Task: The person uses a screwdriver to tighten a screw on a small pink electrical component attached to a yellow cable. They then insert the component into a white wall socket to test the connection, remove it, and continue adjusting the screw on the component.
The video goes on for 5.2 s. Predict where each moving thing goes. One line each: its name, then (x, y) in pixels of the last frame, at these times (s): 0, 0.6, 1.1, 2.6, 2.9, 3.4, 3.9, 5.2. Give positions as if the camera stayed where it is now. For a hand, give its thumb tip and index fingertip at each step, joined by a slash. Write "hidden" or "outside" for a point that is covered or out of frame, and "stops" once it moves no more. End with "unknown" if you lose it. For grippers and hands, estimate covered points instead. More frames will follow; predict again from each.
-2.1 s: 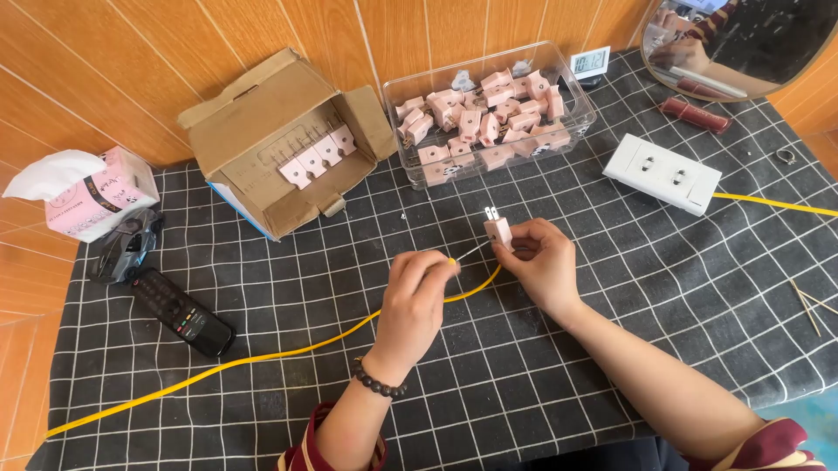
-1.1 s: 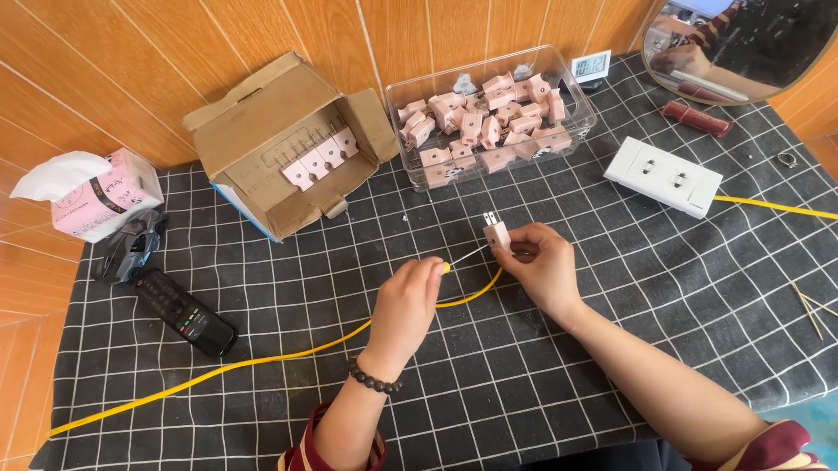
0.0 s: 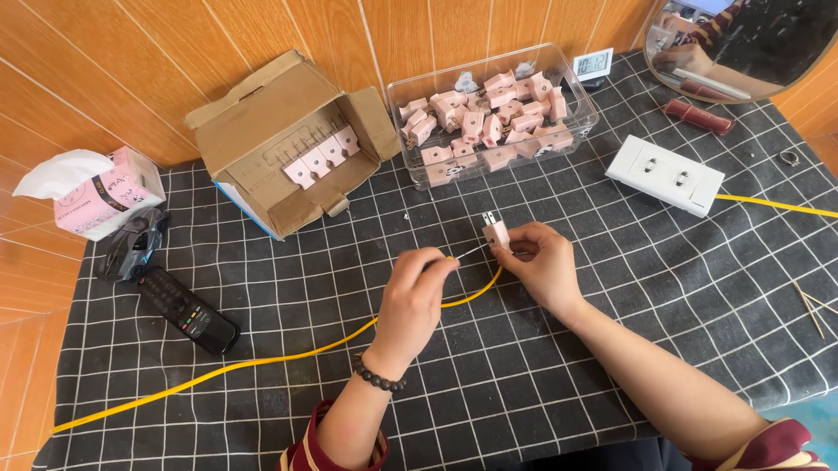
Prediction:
yellow-handled screwdriver: (454, 260) (447, 265) (444, 261) (405, 256) stops
pink plug with yellow cable: (496, 234) (497, 235) (498, 234) (500, 235) (494, 244) (509, 256) (486, 282) (467, 281)
white socket box with yellow cable: (665, 175) (665, 175) (665, 175) (665, 175) (665, 175) (665, 175) (665, 175) (495, 284)
left hand: (441, 269)/(457, 261) (439, 263)/(433, 249) (444, 266)/(443, 242) (402, 264)/(403, 253) (504, 328)/(512, 323) (498, 303)/(487, 262) (490, 306)/(488, 276) (482, 292)/(467, 272)
right hand: (491, 252)/(503, 238) (491, 253)/(503, 238) (494, 251)/(505, 238) (490, 252)/(501, 235) (504, 239)/(493, 222) (516, 254)/(503, 243) (581, 193)/(610, 165) (501, 325)/(483, 253)

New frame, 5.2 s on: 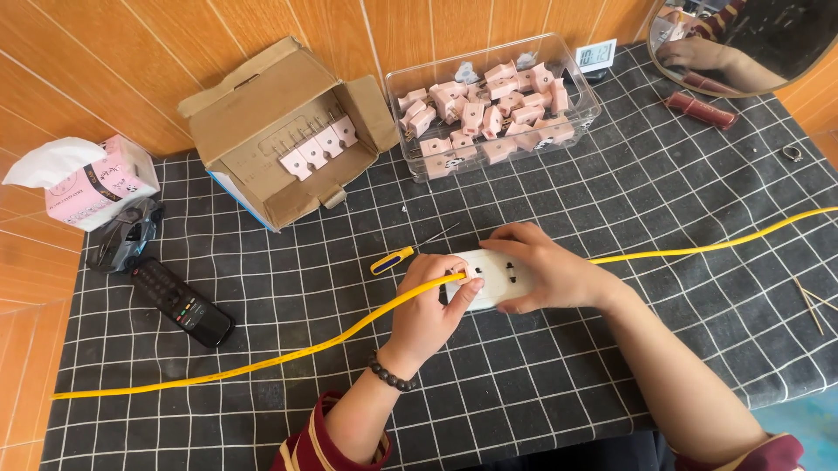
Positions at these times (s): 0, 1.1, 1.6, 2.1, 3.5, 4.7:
left hand: (482, 284)/(467, 264) (486, 282)/(470, 264) (480, 306)/(459, 244) (480, 308)/(466, 243) stops
right hand: (500, 318)/(483, 246) (495, 322)/(475, 249) (495, 310)/(487, 235) (333, 444)/(345, 443) (347, 439)/(348, 433) (347, 437)/(342, 429)

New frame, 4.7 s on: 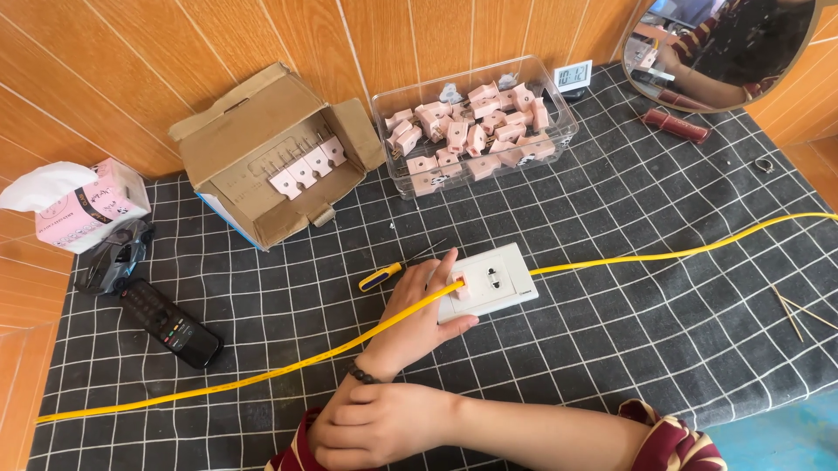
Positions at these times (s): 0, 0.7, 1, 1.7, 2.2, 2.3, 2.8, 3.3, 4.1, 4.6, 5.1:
right hand: (330, 454)/(325, 447) (341, 440)/(362, 442) (337, 432)/(316, 436) (337, 461)/(344, 451) (340, 454)/(335, 449) (339, 439)/(350, 443) (343, 428)/(344, 432) (340, 429)/(334, 435) (342, 431)/(351, 440) (342, 433)/(327, 443) (344, 427)/(339, 441)

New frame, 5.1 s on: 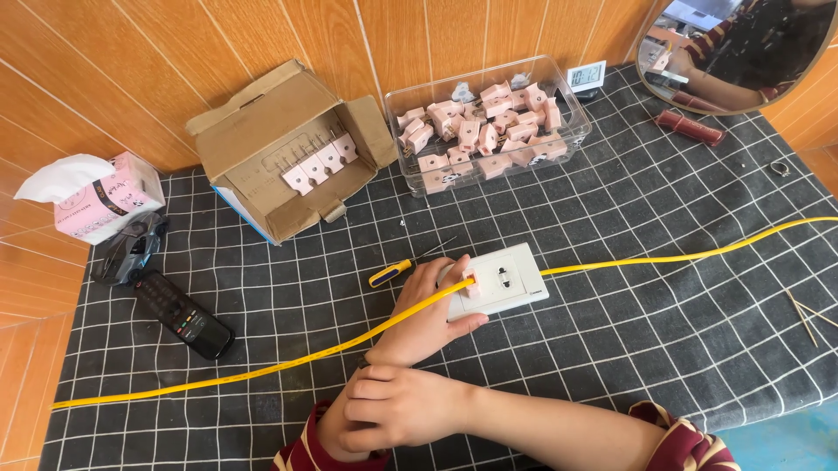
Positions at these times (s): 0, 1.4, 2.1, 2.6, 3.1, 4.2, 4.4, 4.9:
pink plug with yellow cable: (471, 285) (452, 270) (496, 247) (488, 254) hidden (489, 261) stops
white socket box with yellow cable: (492, 283) (489, 263) (475, 271) (474, 274) (464, 278) (479, 271) stops
left hand: (482, 319)/(467, 261) (468, 307)/(449, 253) (471, 303)/(448, 250) (471, 302)/(449, 250) (466, 308)/(451, 255) (474, 306)/(453, 249) (476, 308)/(448, 240) (475, 309)/(454, 249)
right hand: (352, 421)/(347, 435) (458, 275)/(456, 258) (493, 253)/(496, 242) (486, 259)/(489, 248) (438, 284)/(433, 239) (399, 386)/(360, 345) (400, 397)/(361, 348) (372, 349)/(360, 345)

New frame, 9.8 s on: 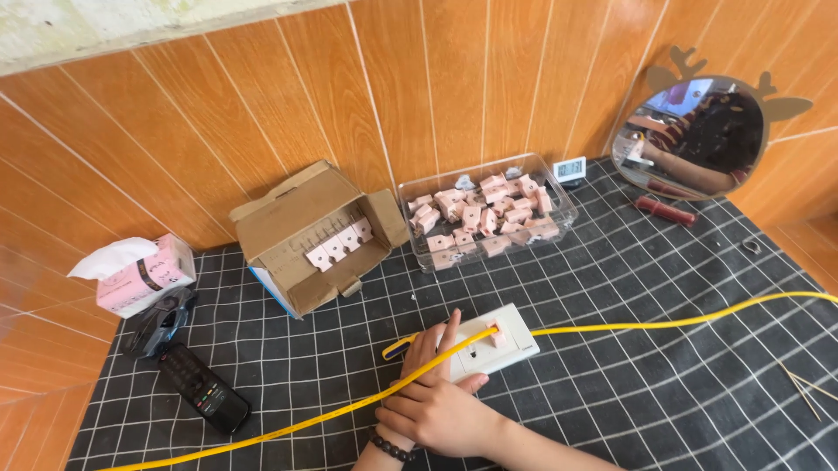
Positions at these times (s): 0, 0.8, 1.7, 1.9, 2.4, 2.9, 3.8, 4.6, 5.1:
yellow-handled screwdriver: (409, 339) (409, 339) (409, 339) (409, 339) (409, 339) (409, 339) (409, 339) (416, 326) (419, 318)
pink plug with yellow cable: (496, 334) (496, 327) (484, 329) (482, 331) (468, 328) (460, 322) (470, 289) (471, 313) (476, 291)
white socket box with yellow cable: (487, 344) (488, 341) (484, 336) (494, 316) (529, 303) (595, 292) stops
left hand: (484, 387)/(461, 318) (482, 375)/(469, 348) (459, 363)/(457, 327) (447, 371)/(454, 346) (444, 363)/(431, 332) (445, 350)/(427, 316) (482, 365)/(461, 316) (413, 337)/(408, 316) (424, 321)/(417, 310)
right hand: (391, 423)/(384, 415) (509, 295)/(525, 314) (491, 289)/(511, 296) (511, 274)/(530, 282) (489, 314)/(473, 282) (543, 294)/(537, 293) (470, 284)/(464, 294) (462, 293)/(452, 313) (477, 275)/(467, 289)

